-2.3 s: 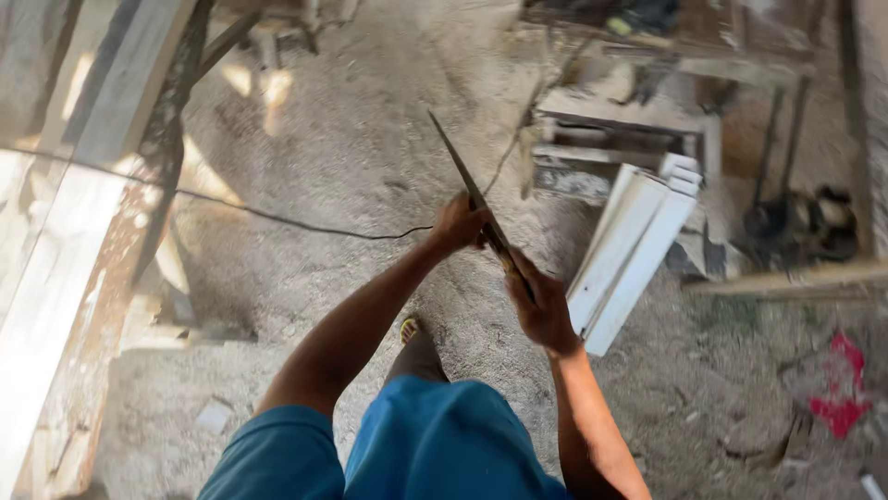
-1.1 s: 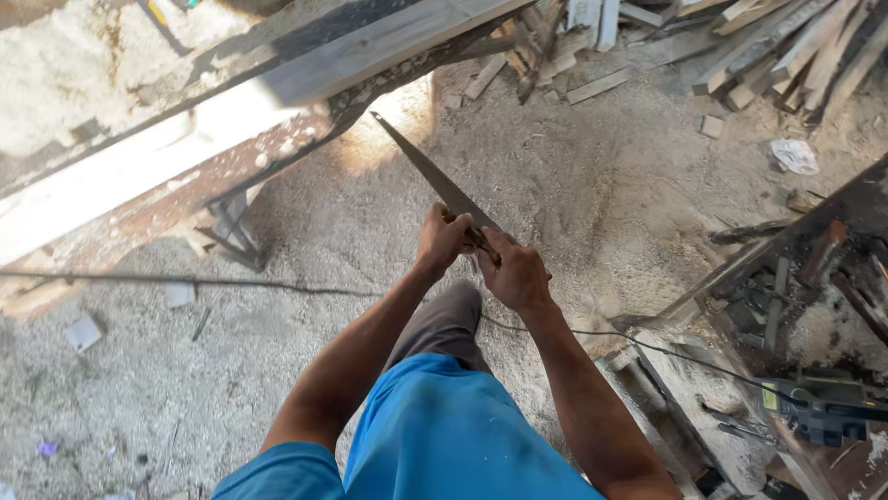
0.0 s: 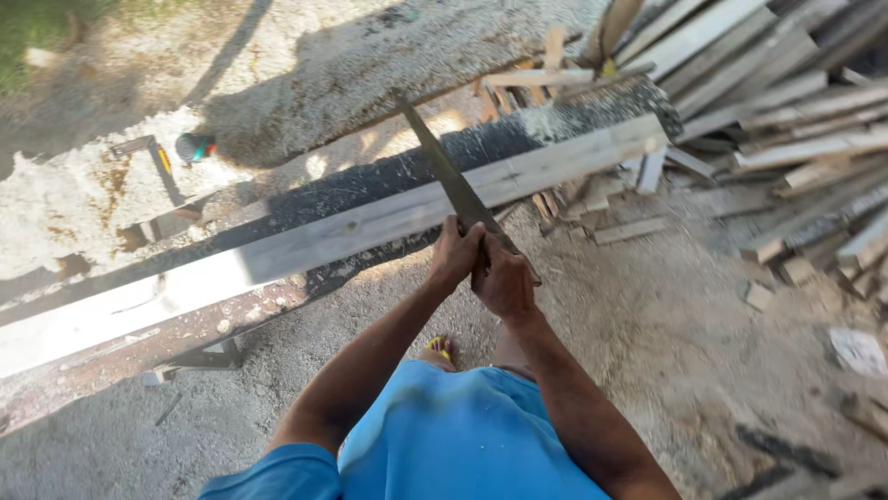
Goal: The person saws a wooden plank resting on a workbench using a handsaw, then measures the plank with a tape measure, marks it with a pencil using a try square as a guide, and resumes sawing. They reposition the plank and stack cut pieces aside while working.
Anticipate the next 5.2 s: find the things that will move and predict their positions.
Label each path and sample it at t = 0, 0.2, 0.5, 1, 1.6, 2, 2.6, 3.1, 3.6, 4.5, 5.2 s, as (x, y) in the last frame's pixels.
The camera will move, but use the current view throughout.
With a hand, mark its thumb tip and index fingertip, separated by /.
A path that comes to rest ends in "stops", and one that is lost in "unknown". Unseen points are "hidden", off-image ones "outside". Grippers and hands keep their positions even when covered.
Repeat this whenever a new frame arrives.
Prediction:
handsaw with wooden handle: (458, 187) (453, 140) (452, 92) (427, 111) (424, 124) stops
teal and black tape measure: (194, 147) (194, 147) (194, 147) (194, 147) (194, 147) (194, 147) (179, 174) (260, 166) (470, 176) (573, 171) (575, 157)
yellow pencil: (164, 158) (164, 158) (164, 158) (164, 158) (164, 158) (164, 158) (163, 138) (269, 141) (489, 150) (682, 149) (679, 128)
left hand: (478, 225)/(466, 228) (472, 179)/(458, 175) (457, 143)/(448, 144) (407, 157)/(402, 166) (249, 201)/(248, 196) (207, 191)/(188, 197) (216, 172)/(179, 166) (257, 155)/(273, 163) (467, 164)/(475, 178) (586, 175)/(554, 180) (581, 163)/(558, 167)
right hand: (477, 250)/(478, 234) (473, 186)/(473, 176) (469, 128)/(466, 112) (434, 176)/(422, 156) (233, 163)/(230, 161) (166, 188)/(175, 181) (174, 145)/(182, 146) (266, 143)/(279, 161) (476, 154)/(482, 166) (649, 150)/(653, 149) (665, 121)/(654, 135)

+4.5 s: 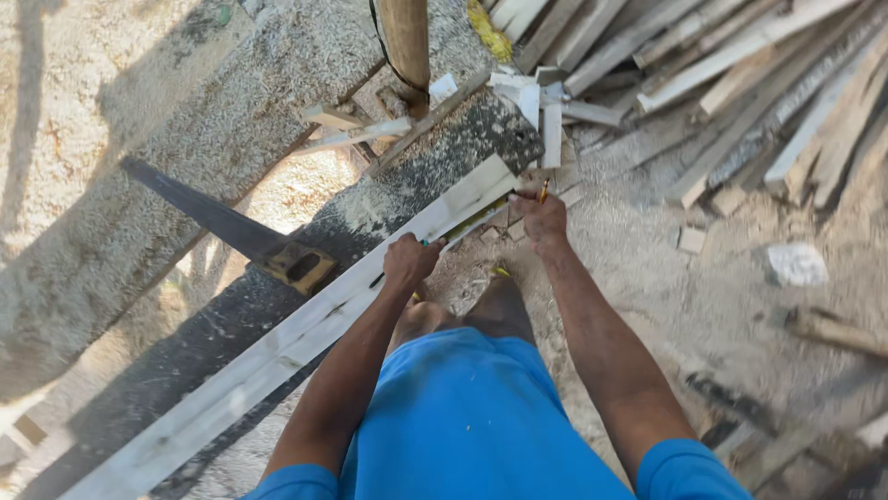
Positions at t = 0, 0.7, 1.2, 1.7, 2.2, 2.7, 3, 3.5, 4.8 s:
teal and black tape measure: (422, 250) (425, 224) (410, 226) (409, 228) (410, 226) (412, 227) (413, 227) (413, 226) outside
yellow pencil: (542, 190) (536, 162) (515, 170) (504, 182) (503, 182) (504, 182) (504, 181) (515, 195) (119, 499)
left hand: (444, 240)/(414, 246) (439, 218)/(415, 226) (434, 224)/(402, 234) (435, 226)/(406, 239) (436, 225)/(406, 236) (436, 225)/(405, 236) (436, 224)/(406, 235) (437, 223)/(408, 234) (134, 462)/(103, 468)
right hand: (508, 194)/(514, 188) (518, 154)/(512, 171) (495, 172)/(501, 166) (484, 180)/(491, 176) (487, 181)/(494, 178) (487, 181)/(494, 178) (486, 181)/(495, 178) (499, 190)/(507, 191) (125, 491)/(127, 482)

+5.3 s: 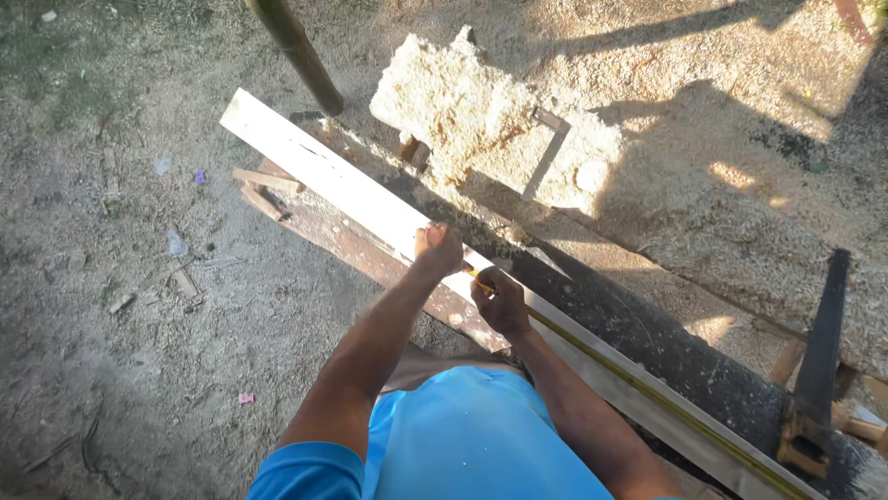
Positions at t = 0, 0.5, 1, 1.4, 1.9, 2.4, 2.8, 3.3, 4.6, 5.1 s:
teal and black tape measure: (443, 250) (351, 190) (294, 146) (264, 122) stops
yellow pencil: (483, 285) (378, 234) (320, 179) (276, 158) (280, 155) (283, 158) (286, 161) (284, 160) (294, 167) (293, 165)
left hand: (476, 266)/(459, 226) (378, 207)/(361, 174) (321, 163)/(306, 126) (284, 136)/(275, 113) (277, 138)/(270, 117) stops
right hand: (471, 279)/(478, 275) (368, 229)/(375, 226) (313, 173)/(320, 167) (273, 151)/(278, 148) (281, 145)/(284, 145) (281, 150)/(284, 146) (283, 154)/(285, 152) (282, 153)/(284, 152) (291, 158)/(295, 157) (290, 157)/(293, 156)

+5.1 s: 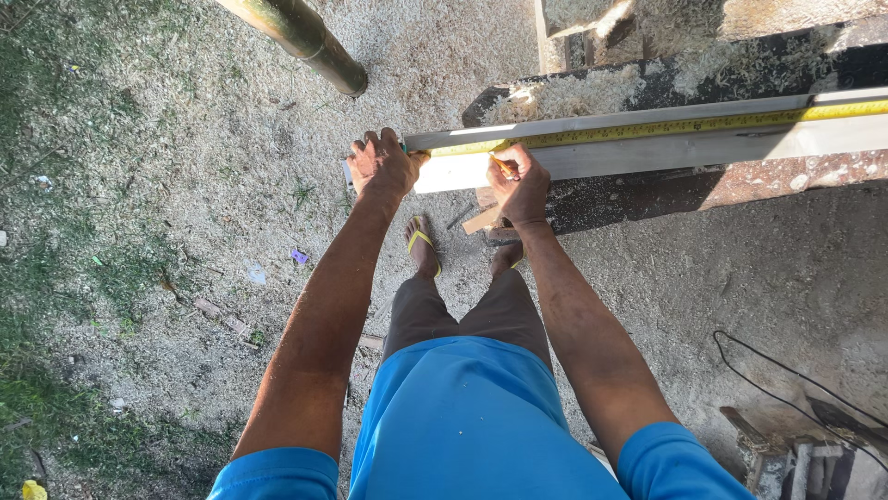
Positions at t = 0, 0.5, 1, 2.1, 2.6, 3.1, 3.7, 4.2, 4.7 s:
teal and black tape measure: (397, 151) (399, 150) (411, 149) (610, 232) (647, 222) (867, 181) outside outside outside
yellow pencil: (502, 165) (504, 163) (546, 163) (727, 213) (738, 207) outside outside outside outside
left hand: (429, 157)/(388, 142) (430, 156)/(390, 142) (444, 149)/(406, 131) (640, 213)/(622, 212) (671, 211)/(655, 211) (884, 172)/(850, 179) outside outside outside
right hand: (489, 159)/(496, 156) (491, 157)/(498, 155) (527, 141)/(527, 150) (736, 192)/(726, 191) (748, 184)/(737, 188) outside outside outside outside

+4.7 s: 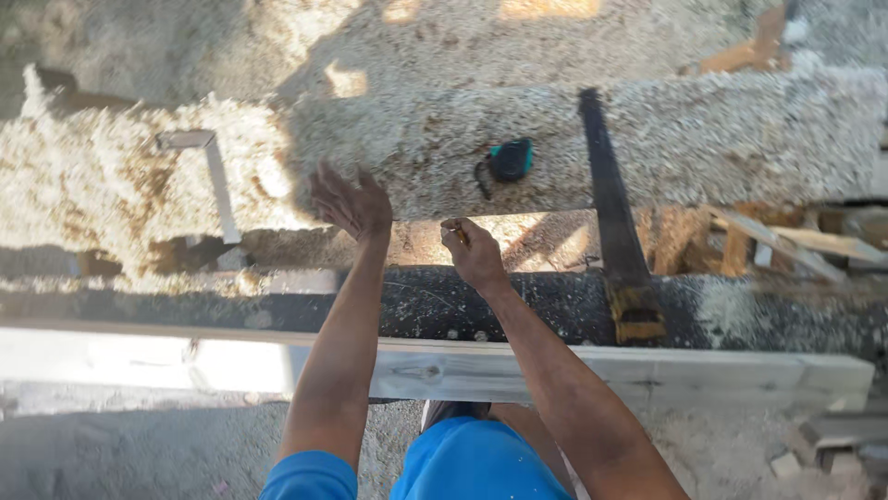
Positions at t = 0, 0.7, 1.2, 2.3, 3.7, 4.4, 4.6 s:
yellow pencil: (461, 235) (434, 246) (645, 287) (818, 411) (829, 376) (811, 417) (807, 420)
metal try square: (216, 169) (243, 159) (641, 237) (826, 385) (825, 387) (826, 387) (815, 382)
left hand: (362, 164)/(319, 156) (277, 212)/(280, 204) (615, 289)/(614, 282) (805, 349)/(801, 326) (805, 353)/(798, 328) (809, 352)/(800, 325) (800, 346)/(789, 324)
right hand: (447, 231)/(446, 229) (415, 249)/(416, 248) (623, 280)/(620, 279) (819, 398)/(804, 394) (822, 376)/(826, 360) (803, 417)/(811, 402) (801, 419)/(802, 411)

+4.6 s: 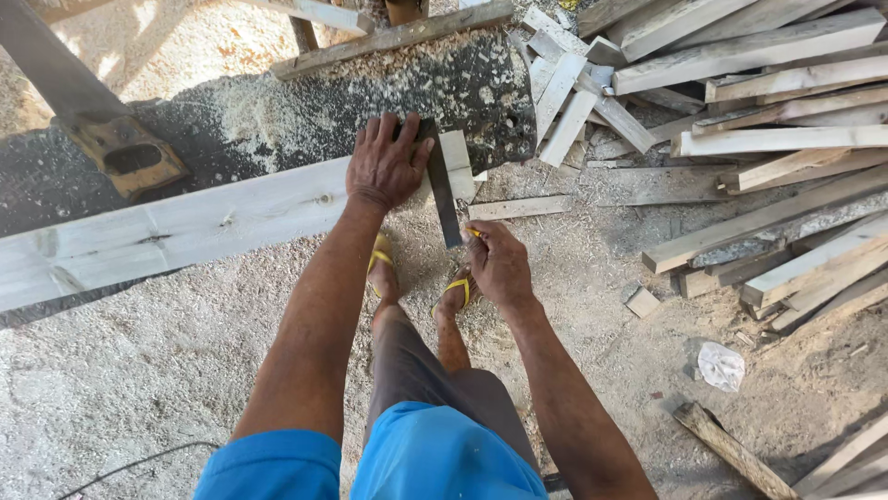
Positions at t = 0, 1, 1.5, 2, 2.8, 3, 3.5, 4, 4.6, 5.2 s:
yellow pencil: (476, 233) (458, 125) (439, 116) (436, 109) (427, 114) (403, 122) (319, 119) (184, 141) (63, 165) outside
metal try square: (438, 181) (427, 171) (431, 175) (433, 175) (431, 174) (423, 174) (334, 190) (210, 231) (96, 257) outside
left hand: (426, 143)/(413, 120) (398, 146)/(376, 136) (397, 163)/(373, 169) (397, 164)/(373, 170) (395, 163)/(374, 171) (390, 163)/(368, 172) (295, 184)/(276, 195) (167, 229)/(151, 240) (49, 254)/(41, 268) outside
right hand: (467, 235)/(469, 225) (453, 134)/(443, 124) (437, 137)/(431, 133) (437, 138)/(432, 134) (427, 138)/(422, 139) (410, 140)/(401, 140) (334, 151)/(321, 150) (208, 179)/(198, 174) (94, 197)/(82, 196) outside

